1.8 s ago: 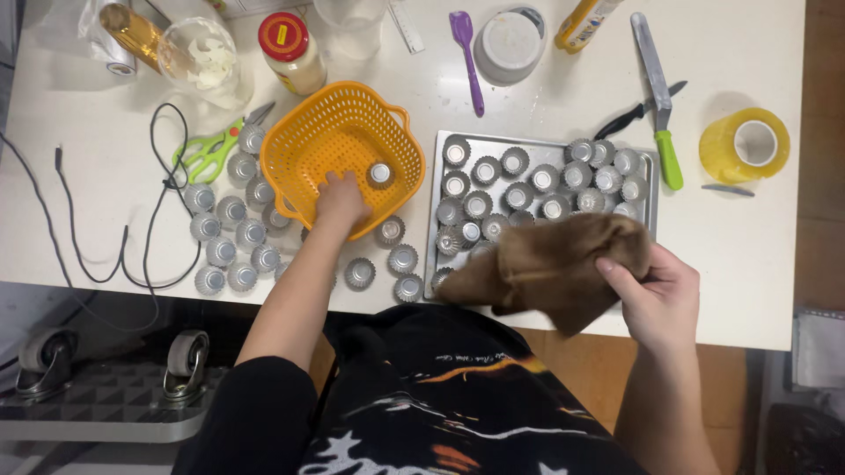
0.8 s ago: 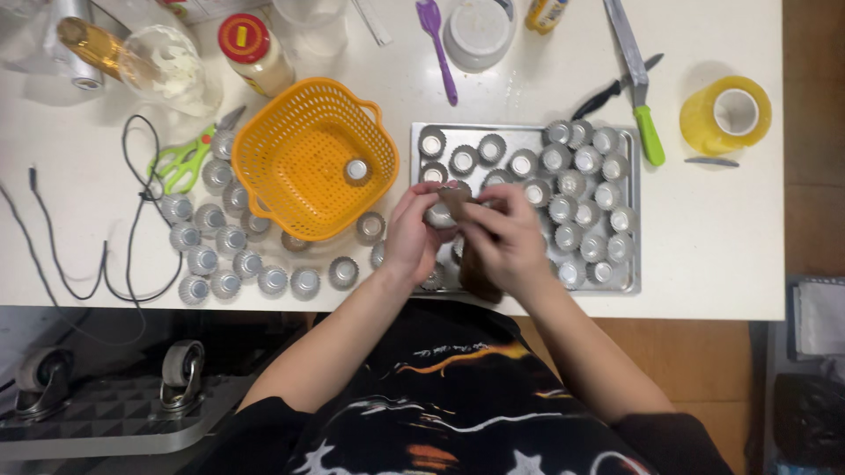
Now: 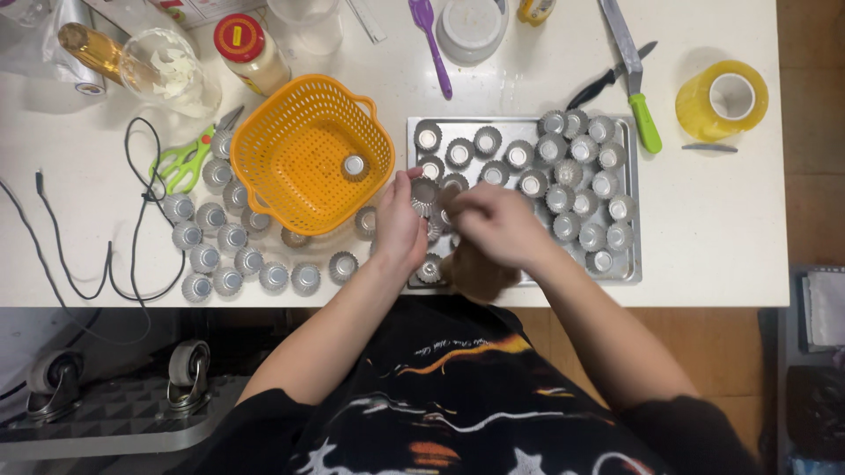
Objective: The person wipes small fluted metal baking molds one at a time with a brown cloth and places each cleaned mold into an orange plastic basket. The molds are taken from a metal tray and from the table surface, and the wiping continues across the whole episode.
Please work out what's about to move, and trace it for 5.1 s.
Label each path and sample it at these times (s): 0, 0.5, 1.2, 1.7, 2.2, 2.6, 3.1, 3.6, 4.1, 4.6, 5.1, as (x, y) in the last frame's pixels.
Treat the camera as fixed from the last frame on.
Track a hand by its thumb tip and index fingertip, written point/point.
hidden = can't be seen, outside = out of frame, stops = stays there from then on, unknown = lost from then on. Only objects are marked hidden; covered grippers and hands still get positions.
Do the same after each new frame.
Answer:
brown cloth: (473, 257) (450, 207) (475, 228) (507, 240) (518, 242) (505, 233) (505, 237) (447, 234) (463, 244) (453, 235) (443, 227)
small fluted metal mold: (424, 195) (440, 201) (419, 208) (339, 240) (337, 233) stops
small fluted metal mold: (354, 166) (354, 166) (354, 166) (354, 166) (354, 166) (370, 176) (387, 185) (386, 185) (413, 202) (431, 201) (433, 183)
left hand: (401, 176)/(423, 173) (424, 171)/(459, 164) (403, 184)/(436, 180) (367, 245)/(352, 224) (385, 253)/(369, 233) (364, 170)/(364, 143) (413, 208)/(396, 171) (354, 153)/(396, 164) (393, 173)/(421, 177) (434, 194)/(415, 188) (429, 175)/(440, 188)
right hand: (463, 219)/(454, 208) (452, 185)/(451, 165) (509, 188)/(501, 165) (558, 207)/(543, 188) (579, 207)/(561, 183) (567, 192)/(549, 170) (564, 197)/(546, 180) (443, 197)/(443, 179) (436, 202)/(432, 197) (450, 189)/(455, 175) (457, 182)/(437, 182)

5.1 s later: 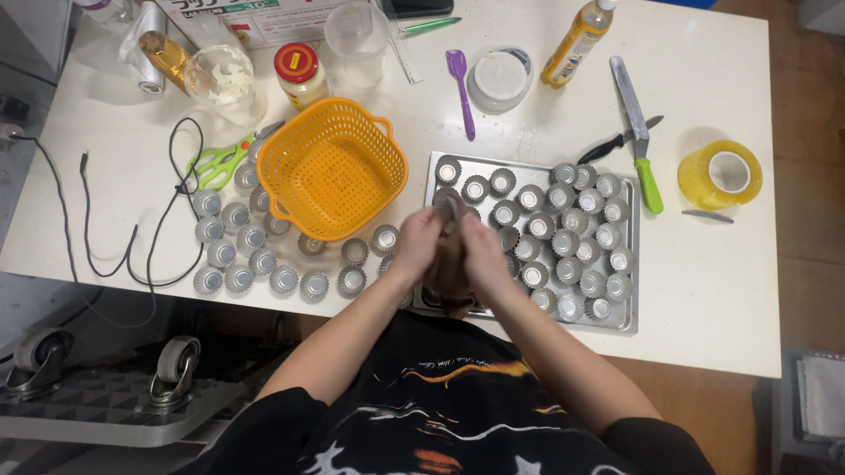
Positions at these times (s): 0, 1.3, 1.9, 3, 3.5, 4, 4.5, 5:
brown cloth: (450, 257) (569, 277) (587, 268) (464, 272) (471, 265) (434, 284) (414, 245) (368, 229)
small fluted metal mold: (446, 214) (379, 304) hidden hidden hidden hidden hidden hidden
small fluted metal mold: hidden hidden hidden (456, 252) (452, 250) (422, 244) (394, 222) hidden
left hand: (443, 207)/(451, 221) (373, 302)/(362, 305) (414, 272)/(401, 275) (450, 219)/(468, 222) (464, 236)/(470, 223) (413, 209)/(446, 215) (386, 189)/(398, 201) (353, 212)/(376, 210)
right hand: (469, 217)/(449, 214) (647, 239)/(617, 261) (674, 222)/(625, 237) (459, 280)/(461, 252) (485, 255)/(464, 256) (443, 251)/(443, 265) (431, 239)/(426, 231) (331, 273)/(345, 237)

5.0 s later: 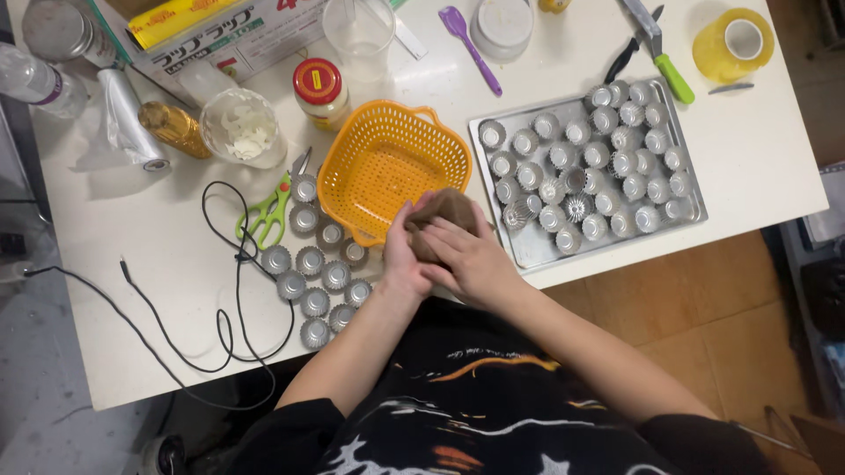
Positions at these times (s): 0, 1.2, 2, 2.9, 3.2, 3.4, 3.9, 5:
brown cloth: (445, 222) (725, 219) (798, 215) (731, 196) (655, 169) (659, 192) (647, 212) (742, 167)
small fluted metal mold: hidden (461, 225) (487, 246) hidden hidden hidden hidden hidden
small fluted metal mold: hidden hidden hidden (570, 176) (689, 174) (713, 176) (686, 173) (623, 202)
left hand: (408, 211)/(430, 200) (459, 216)/(466, 203) (497, 243)/(490, 236) (552, 183)/(548, 182) (662, 191)/(654, 189) (672, 197)/(666, 194) (653, 189)/(649, 185) (593, 201)/(584, 178)
right hand: (428, 276)/(427, 238) outside outside (803, 152)/(749, 149) (686, 167)/(662, 153) (689, 142)/(666, 162) (675, 137)/(658, 151) outside/(810, 115)

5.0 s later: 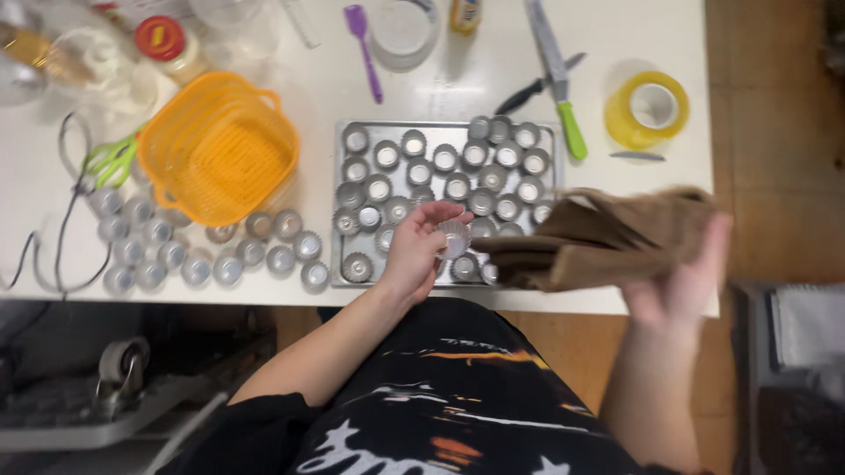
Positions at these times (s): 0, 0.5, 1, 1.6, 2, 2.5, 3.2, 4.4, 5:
brown cloth: (605, 240) (627, 228) (571, 246) (524, 267) (520, 245) (497, 250) (497, 251) (479, 239) (471, 236)
small fluted metal mold: (452, 239) (282, 239) (204, 159) (184, 130) stops
small fluted metal mold: (288, 224) (288, 224) (288, 224) (314, 229) (262, 173) (188, 155) stops
small fluted metal mold: (306, 245) (306, 245) (306, 245) (306, 245) (306, 245) (306, 245) (314, 222) hidden hidden
small fluted metal mold: (314, 276) (314, 276) (314, 276) (314, 276) (314, 276) (314, 276) (303, 240) hidden hidden
small fluted metal mold: (280, 261) (280, 261) (280, 261) (280, 261) (280, 261) hidden hidden (316, 244) (272, 147)
left hand: (451, 235)/(449, 209) (300, 223)/(297, 217) (273, 193)/(269, 184) (337, 253)/(335, 241) (301, 208)/(297, 202) (345, 302)/(355, 259) (337, 248)/(329, 235) (322, 261)/(316, 247) (279, 167)/(283, 158)
right hand: (725, 224)/(676, 201) (736, 202)/(685, 183) (674, 226)/(632, 209) (618, 251)/(586, 231) (605, 228)/(573, 210) (575, 228)/(548, 206) (574, 229)/(548, 206) (540, 203)/(517, 186) (527, 203)/(507, 186)

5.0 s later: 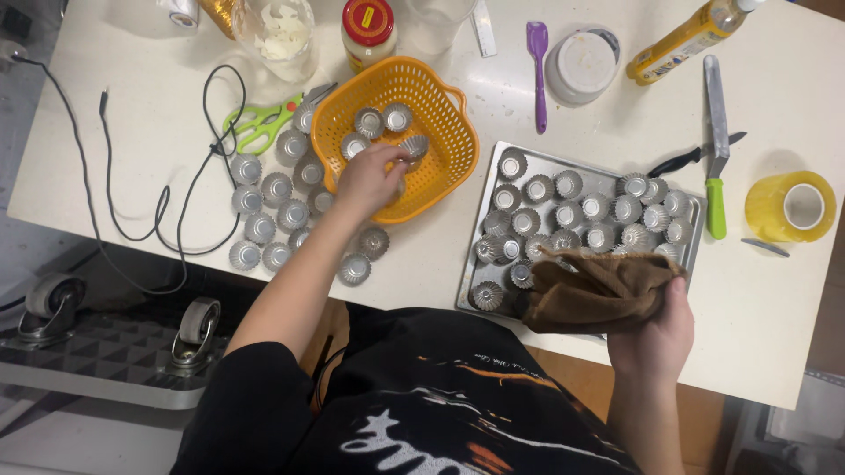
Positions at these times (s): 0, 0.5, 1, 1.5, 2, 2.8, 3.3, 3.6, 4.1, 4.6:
brown cloth: (601, 292) (594, 294) (592, 291) (584, 289) (579, 281) (576, 281) (575, 286) (575, 285) (572, 274) (571, 280)
small fluted metal mold: (354, 268) (354, 268) (358, 255) (416, 157) hidden hidden hidden hidden hidden hidden
small fluted metal mold: (323, 262) (323, 262) (323, 262) (323, 260) (323, 258) (309, 236) (389, 152) hidden hidden hidden
small fluted metal mold: (276, 256) (276, 256) (276, 256) (276, 256) (280, 249) (286, 239) hidden hidden hidden hidden
small fluted metal mold: (244, 255) (244, 255) (244, 255) (244, 255) (244, 255) (244, 255) (244, 255) (235, 221) hidden hidden
small fluted metal mold: (293, 215) (293, 215) (293, 215) (293, 215) (293, 215) (287, 194) hidden hidden hidden hidden
small fluted metal mold: (276, 189) (276, 189) (276, 189) (276, 189) (276, 189) (276, 189) (276, 189) (276, 189) (283, 169) (279, 165)
left hand: (405, 165)/(407, 155) (373, 240)/(365, 222) (395, 253)/(391, 241) (428, 177)/(421, 148) (328, 254)/(285, 214) (332, 231)/(309, 213) (413, 173)/(398, 121) (289, 195)/(245, 174) (329, 200)/(290, 161) (296, 182)/(288, 174)
right hand: (682, 282)/(655, 254) (671, 283)/(641, 257) (664, 277)/(635, 255) (655, 273)/(625, 254) (644, 261)/(617, 243) (647, 263)/(620, 243) (648, 272)/(620, 251) (650, 269)/(621, 250) (645, 253)/(616, 237) (641, 261)/(614, 245)

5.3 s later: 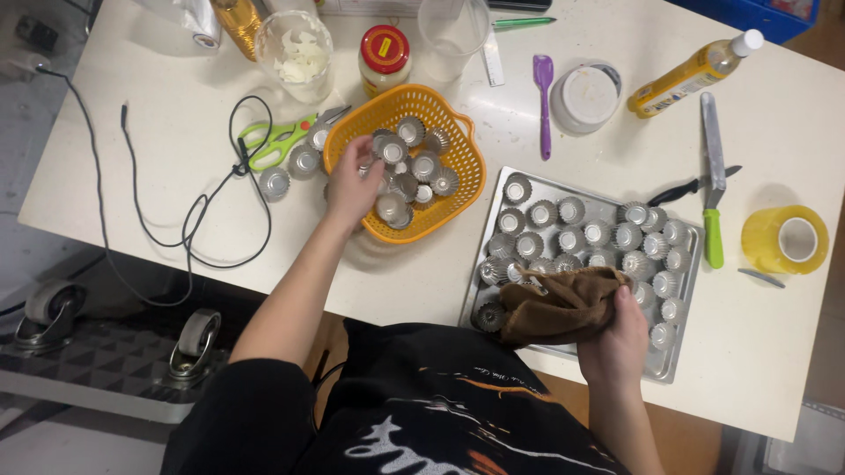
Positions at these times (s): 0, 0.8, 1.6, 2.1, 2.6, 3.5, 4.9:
small fluted metal mold: (273, 183) (292, 183) (347, 153) hidden hidden hidden hidden
small fluted metal mold: (304, 161) (313, 171) (366, 179) hidden hidden hidden hidden
small fluted metal mold: (337, 220) (337, 220) hidden hidden (351, 229) hidden hidden
left hand: (381, 163)/(368, 138) (348, 199)/(321, 162) (353, 173)/(346, 157) (394, 191)/(386, 177) (361, 232)/(343, 213) (318, 175)/(310, 168) (333, 196)/(323, 187)
right hand: (627, 290)/(603, 275) (640, 281)/(613, 265) (638, 285)/(613, 269) (647, 299)/(624, 280) (630, 283)/(606, 269) stops

